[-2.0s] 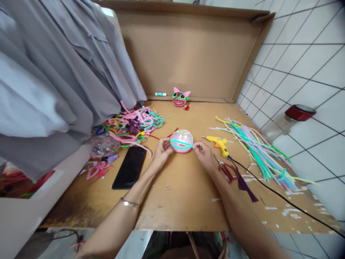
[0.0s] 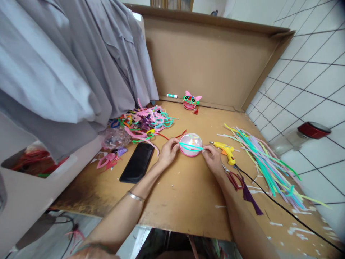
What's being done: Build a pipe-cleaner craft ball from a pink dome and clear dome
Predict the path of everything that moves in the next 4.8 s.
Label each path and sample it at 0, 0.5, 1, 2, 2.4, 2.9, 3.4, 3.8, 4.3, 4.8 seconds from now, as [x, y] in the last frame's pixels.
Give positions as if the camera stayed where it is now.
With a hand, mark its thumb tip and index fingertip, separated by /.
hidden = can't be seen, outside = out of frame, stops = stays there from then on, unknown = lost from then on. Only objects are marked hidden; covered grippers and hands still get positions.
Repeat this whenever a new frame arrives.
left hand: [181, 144]/[180, 144] [181, 144]/[178, 144] [182, 144]/[177, 142] [182, 148]/[178, 142] stops
right hand: [203, 150]/[202, 151] [207, 149]/[207, 150] [209, 147]/[208, 147] [207, 152]/[209, 153] [206, 151]/[207, 152] [207, 149]/[207, 150] [207, 150]/[208, 149] [208, 148]/[207, 148] [206, 148]/[207, 151] [201, 150]/[202, 149]

